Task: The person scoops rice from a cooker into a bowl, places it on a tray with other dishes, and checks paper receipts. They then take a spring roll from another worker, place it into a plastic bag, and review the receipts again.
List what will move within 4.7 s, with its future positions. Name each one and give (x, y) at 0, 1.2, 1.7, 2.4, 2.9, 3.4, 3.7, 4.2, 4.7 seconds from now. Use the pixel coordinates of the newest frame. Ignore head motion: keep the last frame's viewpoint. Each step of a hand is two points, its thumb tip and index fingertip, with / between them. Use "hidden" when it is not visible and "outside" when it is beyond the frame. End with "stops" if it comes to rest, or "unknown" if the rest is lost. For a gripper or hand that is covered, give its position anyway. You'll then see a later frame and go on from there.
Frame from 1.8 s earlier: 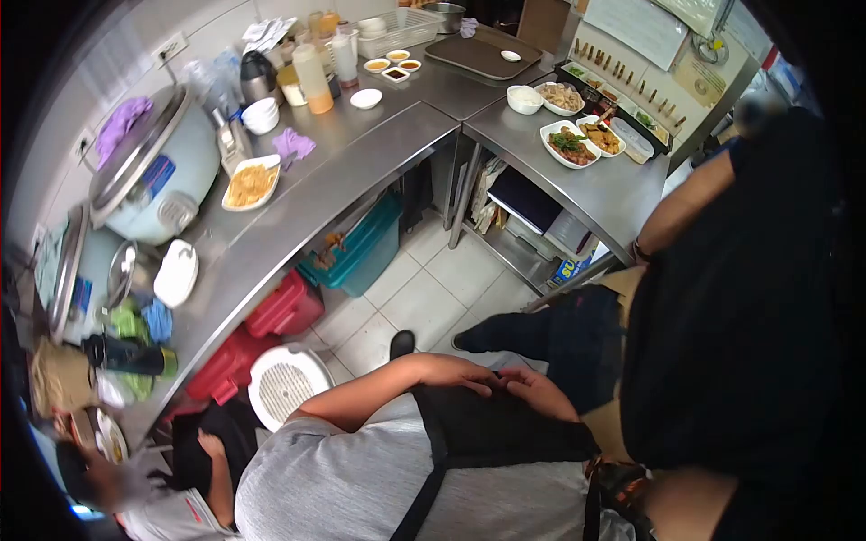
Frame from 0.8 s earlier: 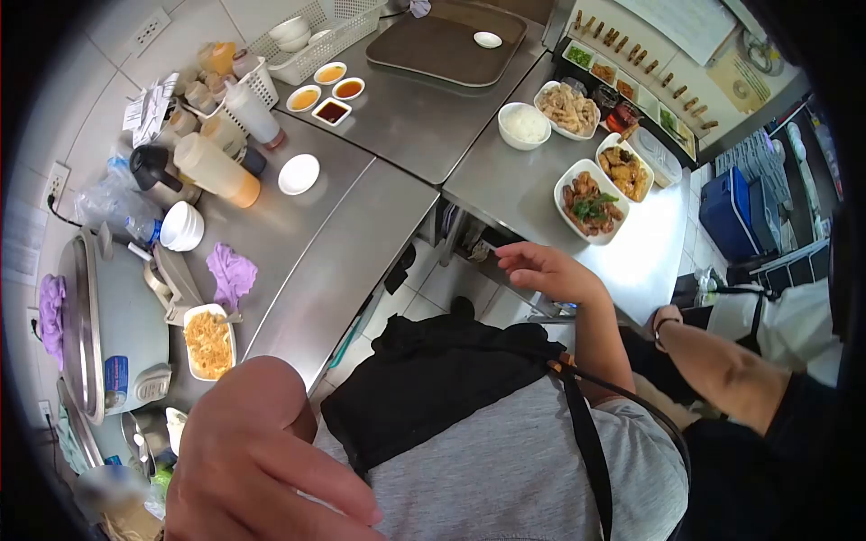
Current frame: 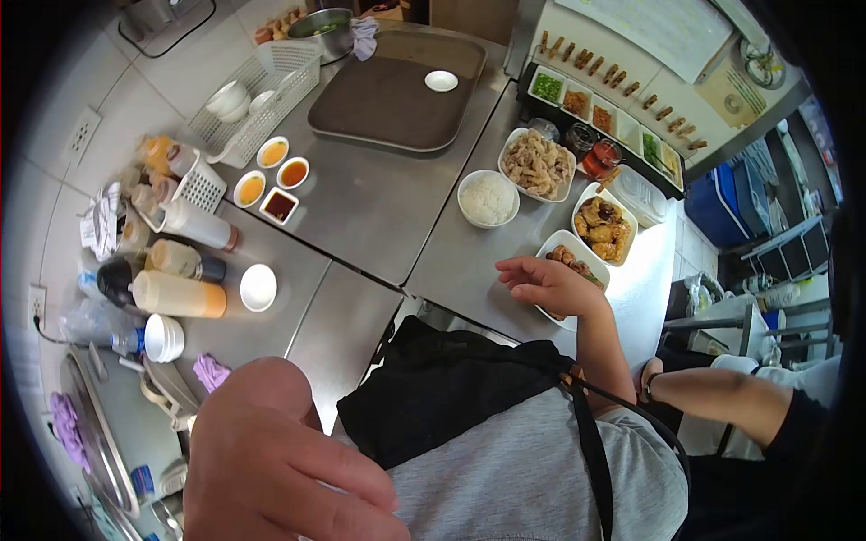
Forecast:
wooden clothespin: hidden hidden hidden hidden hidden (599, 60) (590, 59) (528, 99) (522, 117)
left hand: outside (471, 211)/(465, 190) (470, 224)/(466, 194) stops
right hand: (515, 293)/(503, 269) (515, 230)/(520, 227) (530, 220)/(535, 219) (627, 143)/(623, 140) (653, 126)/(650, 127) (600, 59)/(602, 50) (595, 59)/(597, 51) (540, 87)/(539, 85) (530, 111)/(527, 103)

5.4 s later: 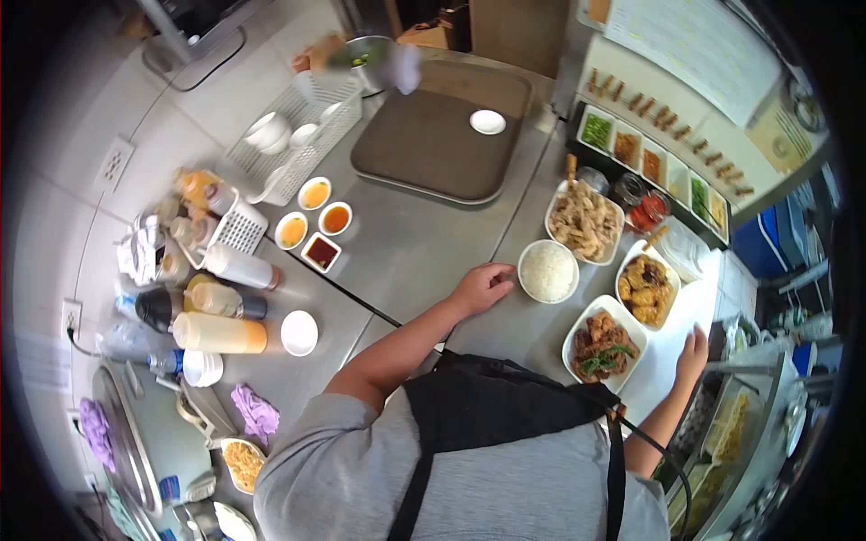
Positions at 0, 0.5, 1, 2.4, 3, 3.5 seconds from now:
left hand: (509, 285)/(511, 269) (498, 233)/(500, 226) (468, 275)/(468, 267) (412, 329)/(418, 293) (438, 293)/(434, 268) (468, 320)/(457, 291)
right hand: (691, 335)/(695, 326) (677, 321)/(683, 316) (544, 253)/(540, 245) (405, 303)/(391, 277) (434, 371)/(428, 355) (557, 450)/(548, 460)

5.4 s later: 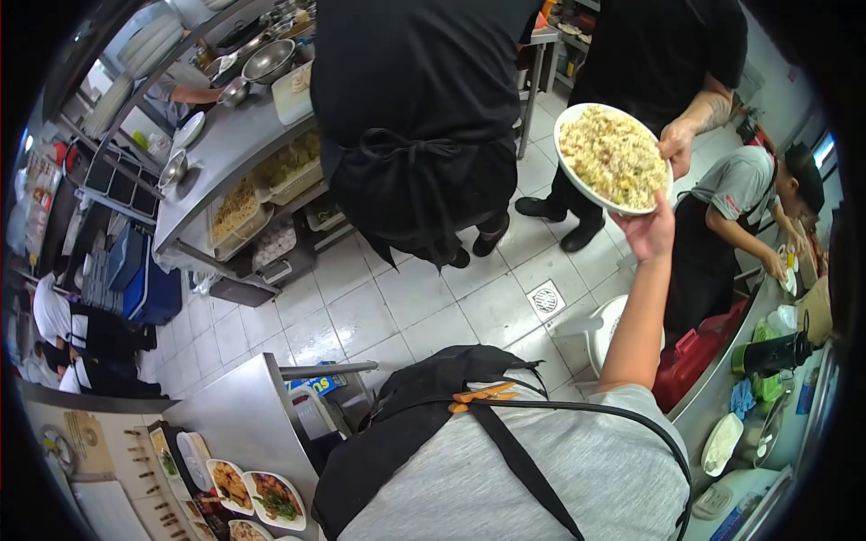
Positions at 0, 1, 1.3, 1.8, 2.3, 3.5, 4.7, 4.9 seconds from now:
round plate of fried rice: (613, 158) (245, 434) outside outside outside stops
white dish of dark meat with green herbs: (276, 499) (276, 499) (276, 499) (276, 499) (276, 499) (282, 510) outside outside
white dish of golden fried pieces: (231, 486) (231, 486) (231, 486) (231, 486) (231, 486) (232, 486) outside outside
left hand: outside outside outside outside outside outside/(300, 532) outside unknown
right hand: (651, 194)/(632, 178) (255, 389)/(250, 387) outside (203, 477)/(198, 465) (222, 474)/(235, 471) (231, 472)/(226, 461) outside outside

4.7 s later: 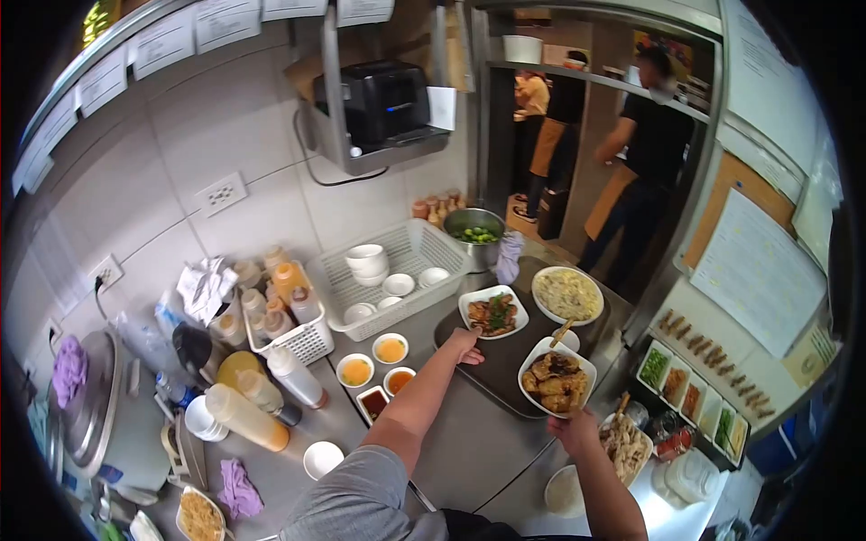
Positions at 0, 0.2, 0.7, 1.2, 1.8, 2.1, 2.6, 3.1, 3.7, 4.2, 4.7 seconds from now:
white dish of golden fried pieces: (556, 379) (541, 371) stops
white paper receipt: (365, 9) (365, 9) (315, 9) (468, 400) (390, 511) (389, 496) (389, 491) (390, 494) (390, 498) (379, 503) hidden
left hand: (479, 326)/(475, 336) (440, 249)/(439, 249) (284, 5)/(293, 4) (439, 464)/(443, 444) outside outside outside outside outside outside outside
right hand: (571, 410)/(569, 402) (553, 402)/(553, 391) (558, 403)/(556, 403) (476, 456)/(459, 449) (402, 540)/(397, 516) (403, 528)/(393, 512) (404, 522)/(397, 511) unknown

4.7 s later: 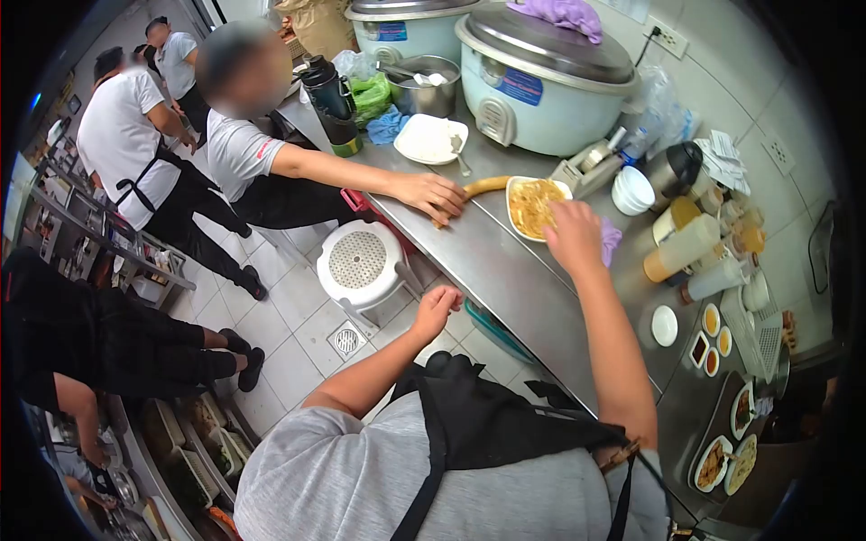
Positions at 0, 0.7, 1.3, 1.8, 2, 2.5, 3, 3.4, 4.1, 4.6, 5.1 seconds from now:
long golden spring roll: (476, 188) (442, 187) (466, 142) (669, 238) (728, 276) (781, 320) (769, 312) (769, 304) (709, 259) (646, 146) (558, 170)
clear plastic bag: (655, 101) (655, 101) (655, 101) (655, 101) (655, 101) (655, 101) (655, 101) (657, 86) (717, 71) (593, 41) (556, 20)
left hand: (451, 291)/(459, 297) (337, 357)/(332, 360) (368, 333)/(364, 334) (452, 318)/(444, 318) (581, 289)/(577, 292) (661, 217)/(649, 202) (649, 167)/(640, 157) (686, 122)/(686, 112) unknown
right hand: (551, 228)/(554, 208) (468, 191)/(463, 180) (480, 163)/(473, 166) (661, 258)/(649, 249) (716, 296)/(705, 284) (770, 335)/(765, 326) (759, 332)/(753, 323) (765, 330)/(752, 319) (704, 278)/(691, 271) (650, 168)/(629, 165) (566, 197)/(545, 196)

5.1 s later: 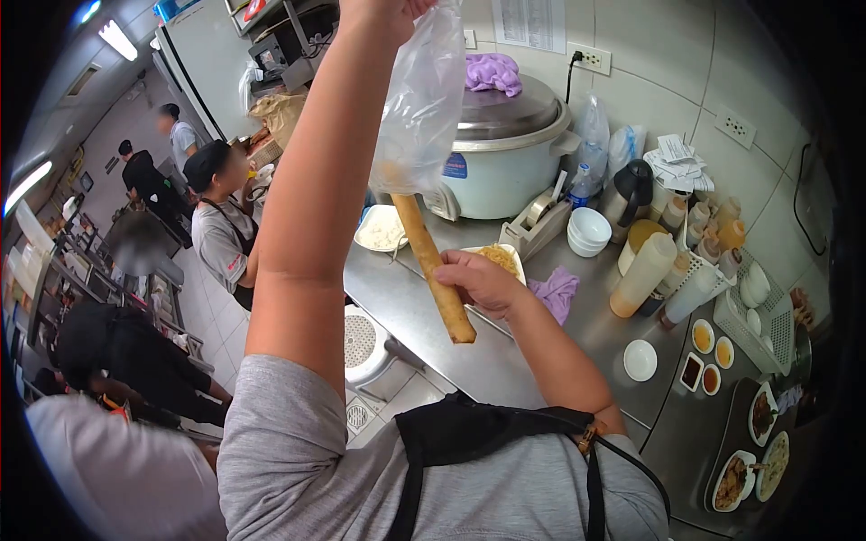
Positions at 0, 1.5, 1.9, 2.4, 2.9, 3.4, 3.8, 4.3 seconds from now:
white paper receipt: (576, 401) (576, 401) (576, 401) (576, 401) (576, 401) (578, 395) (589, 378) (588, 368)
long golden spring roll: (425, 253) (541, 254) (574, 297) (574, 250) (574, 254) (580, 261) stops
clear plastic bag: (422, 105) (552, 274) (592, 314) (580, 261) (574, 271) (576, 276) stops
left hand: outside (528, 258)/(522, 273) (571, 329)/(565, 337) (555, 285)/(563, 281) (550, 270)/(548, 267) (575, 301)/(577, 296) (578, 350)/(589, 332) (569, 376)/(582, 361)
right hand: (437, 275)/(428, 276) (558, 254)/(547, 249) (575, 300)/(575, 292) (566, 269)/(560, 267) (608, 330)/(607, 329) (590, 399)/(603, 395) (599, 386)/(602, 390) (599, 375)/(606, 376)

